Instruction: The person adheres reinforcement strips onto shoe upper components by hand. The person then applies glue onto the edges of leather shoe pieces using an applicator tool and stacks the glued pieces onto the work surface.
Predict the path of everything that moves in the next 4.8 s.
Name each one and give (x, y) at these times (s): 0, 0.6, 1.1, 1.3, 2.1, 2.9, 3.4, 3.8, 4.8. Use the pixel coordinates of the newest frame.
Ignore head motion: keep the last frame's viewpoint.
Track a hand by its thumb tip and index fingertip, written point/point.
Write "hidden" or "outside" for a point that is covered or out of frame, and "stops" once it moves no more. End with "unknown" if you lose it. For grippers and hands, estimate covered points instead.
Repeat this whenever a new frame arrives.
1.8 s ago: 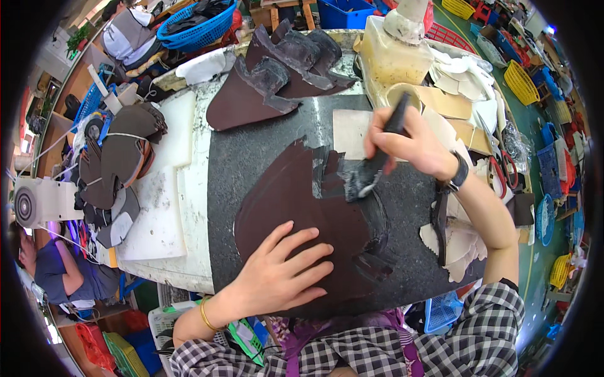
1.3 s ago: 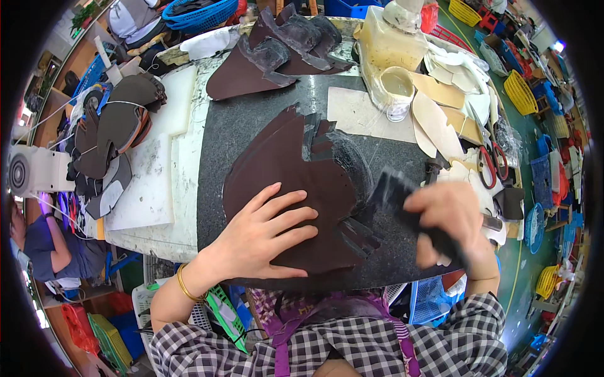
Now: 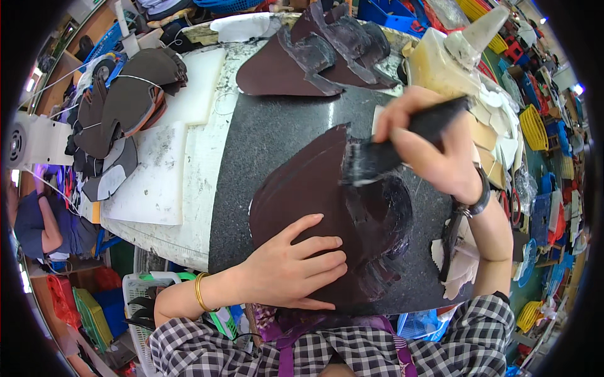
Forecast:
black glue brush: (404, 141) (434, 196) (482, 257) (395, 266) (453, 223) (437, 165) (463, 148) (439, 139) (420, 163)
dark brown leather shoe upper: (313, 209) (313, 209) (323, 218) (275, 125) (259, 71) stops
left hand: (332, 306)/(344, 269) (329, 298)/(344, 264) (299, 232)/(314, 211) (234, 154)/(236, 128) (236, 92)/(253, 69) (317, 301)/(340, 271) (306, 302)/(321, 276) (323, 298)/(351, 263) (316, 301)/(345, 266)
right hand: (385, 120)/(393, 123) (432, 221)/(426, 206) (455, 279)/(431, 245) (389, 285)/(368, 238) (442, 236)/(435, 202) (437, 156)/(431, 160) (471, 130)/(459, 140) (441, 126)/(434, 133) (430, 143)/(423, 155)

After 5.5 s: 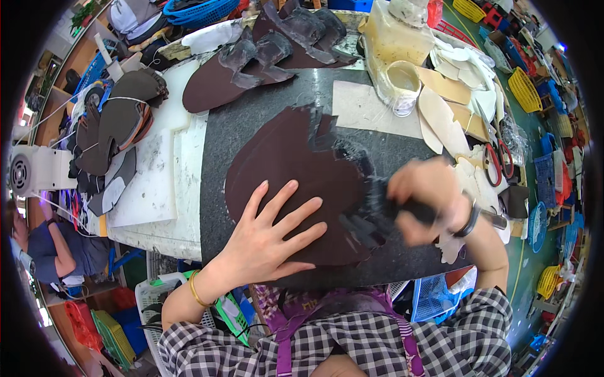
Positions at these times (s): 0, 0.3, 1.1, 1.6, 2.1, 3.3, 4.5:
black glue brush: (404, 205) (384, 257) (328, 74) (338, 57) (378, 164) (391, 193) (363, 107)
dark brown leather shoe upper: (289, 187) (289, 187) (289, 187) (289, 187) (289, 187) (191, 99) (201, 98)
right hand: (399, 216)/(402, 197) (374, 272)/(385, 251) (328, 69)/(327, 71) (332, 52)/(331, 58) (386, 176)/(372, 163) (380, 208)/(364, 181) (337, 103)/(344, 107)

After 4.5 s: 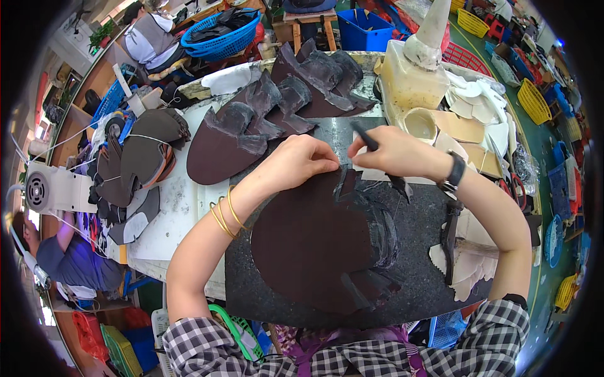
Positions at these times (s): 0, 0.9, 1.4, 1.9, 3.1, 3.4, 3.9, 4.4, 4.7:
black glue brush: (382, 160) (345, 209) (379, 204) (428, 108) (422, 237) (442, 147) (416, 240) (349, 148) (435, 119)
left hand: (333, 166)/(331, 163) (329, 169)/(326, 165) (338, 158)/(336, 155) (315, 145)/(315, 127) (328, 312)/(335, 282) (330, 310)/(330, 283) (332, 310)/(326, 284) (335, 315)/(331, 289) (335, 316)/(330, 288)
right hand: (357, 158)/(364, 159) (358, 212)/(342, 197) (352, 238)/(344, 224) (417, 107)/(435, 110) (419, 245)/(419, 229) (429, 160)/(433, 156) (401, 276)/(398, 256) (354, 146)/(345, 142) (422, 110)/(439, 104)

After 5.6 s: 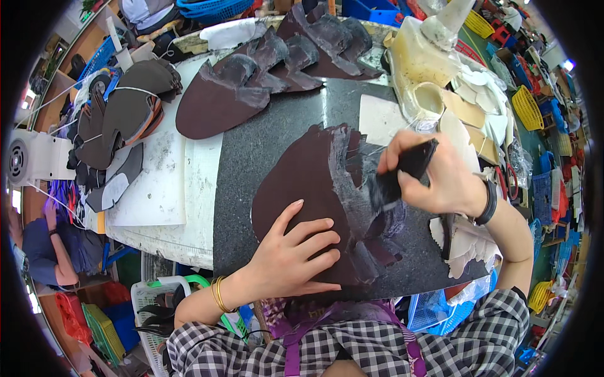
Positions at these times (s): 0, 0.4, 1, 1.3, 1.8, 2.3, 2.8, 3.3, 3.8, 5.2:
black glue brush: (401, 175) (401, 196) (398, 263) (430, 150) (445, 99) (433, 148) (460, 164) (408, 152) (422, 255) (397, 98)
dark brown leather shoe upper: (314, 202) (314, 202) (304, 190) (140, 117) (189, 131) stops
dark brown leather shoe upper: hidden hidden (312, 205) (312, 205) (312, 205) (312, 205) (324, 216) (318, 203) stops
left hand: (335, 287)/(332, 256) (324, 278)/(334, 254) (284, 208)/(285, 196) (154, 157)/(148, 133) (329, 277)/(341, 245) (313, 292)/(337, 252) (305, 269)/(333, 255) (302, 282)/(339, 260) (307, 279)/(343, 253) (316, 294)/(342, 261)
right hand: (400, 184)/(395, 173) (412, 194)/(405, 180) (392, 286)/(369, 238) (419, 151)/(420, 150) (434, 86)/(436, 98) (428, 138)/(425, 147) (455, 142)/(444, 150) (412, 140)/(409, 147) (435, 249)/(438, 242) (392, 96)/(388, 98)

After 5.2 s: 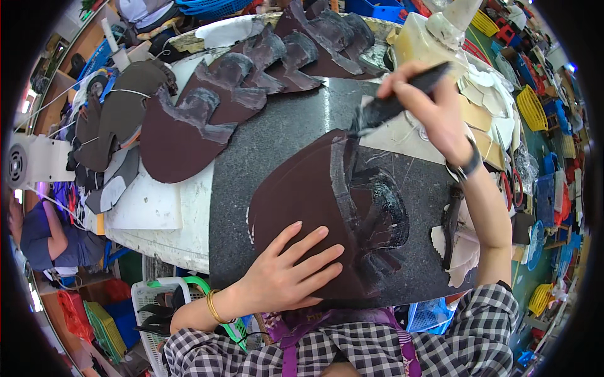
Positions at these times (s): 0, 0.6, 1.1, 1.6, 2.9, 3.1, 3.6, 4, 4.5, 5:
black glue brush: (398, 101) (427, 239) (443, 217) (253, 134) (477, 94) (450, 82) (424, 157) (428, 187) (412, 261) (425, 258)
dark brown leather shoe upper: (313, 209) (313, 209) (194, 166) (159, 138) (165, 170) stops
dark brown leather shoe upper: hidden hidden hidden (207, 157) (240, 80) (294, 202) (307, 212) stops
left hand: (312, 302)/(338, 270) (316, 294)/(339, 264) (177, 200)/(172, 179) (159, 199)/(150, 172) (221, 163)/(207, 115) (280, 256)/(291, 233) (301, 271)/(323, 254) (306, 276)/(330, 262) (303, 272)/(330, 258) (313, 275)/(322, 265)
right hand: (393, 99)/(388, 100) (430, 233)/(424, 222) (444, 213)/(433, 197) (242, 196)/(287, 136) (444, 71)/(449, 87) (441, 72)/(453, 82) (429, 134)/(425, 146) (424, 177)/(422, 184) (416, 256)/(426, 248) (414, 258)/(423, 244)

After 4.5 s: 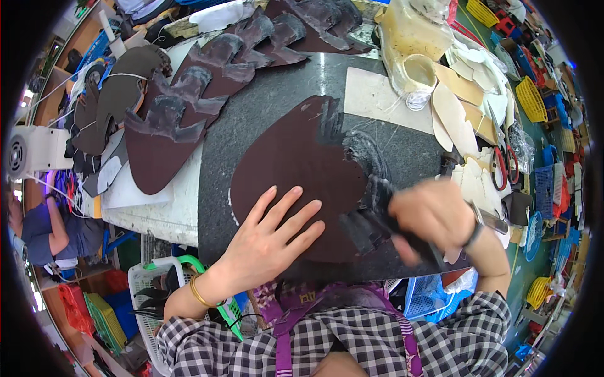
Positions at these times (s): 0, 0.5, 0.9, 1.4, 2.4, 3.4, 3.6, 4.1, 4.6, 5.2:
black glue brush: (401, 224) (413, 218) (340, 108) (386, 147) (368, 225) (396, 122) (398, 123) (421, 230) (387, 260) (353, 67)
dark brown leather shoe upper: (294, 179) (294, 179) (294, 179) (294, 179) (247, 140) (146, 180) stops
left hand: (291, 239)/(318, 224) (301, 243)/(310, 231) (303, 248)/(313, 236) (304, 248)/(313, 238) (209, 181)/(217, 169) (312, 267)/(332, 227) (311, 266)/(332, 226) (320, 260)/(327, 220) (324, 256)/(313, 224) (327, 266)/(318, 230)
right hand: (406, 220)/(416, 210) (402, 218)/(411, 203) (345, 100)/(335, 96) (384, 141)/(381, 131) (360, 239)/(343, 190) (396, 114)/(395, 112) (396, 117)/(397, 122) (405, 236)/(419, 229) (382, 258)/(388, 240) (357, 65)/(346, 60)

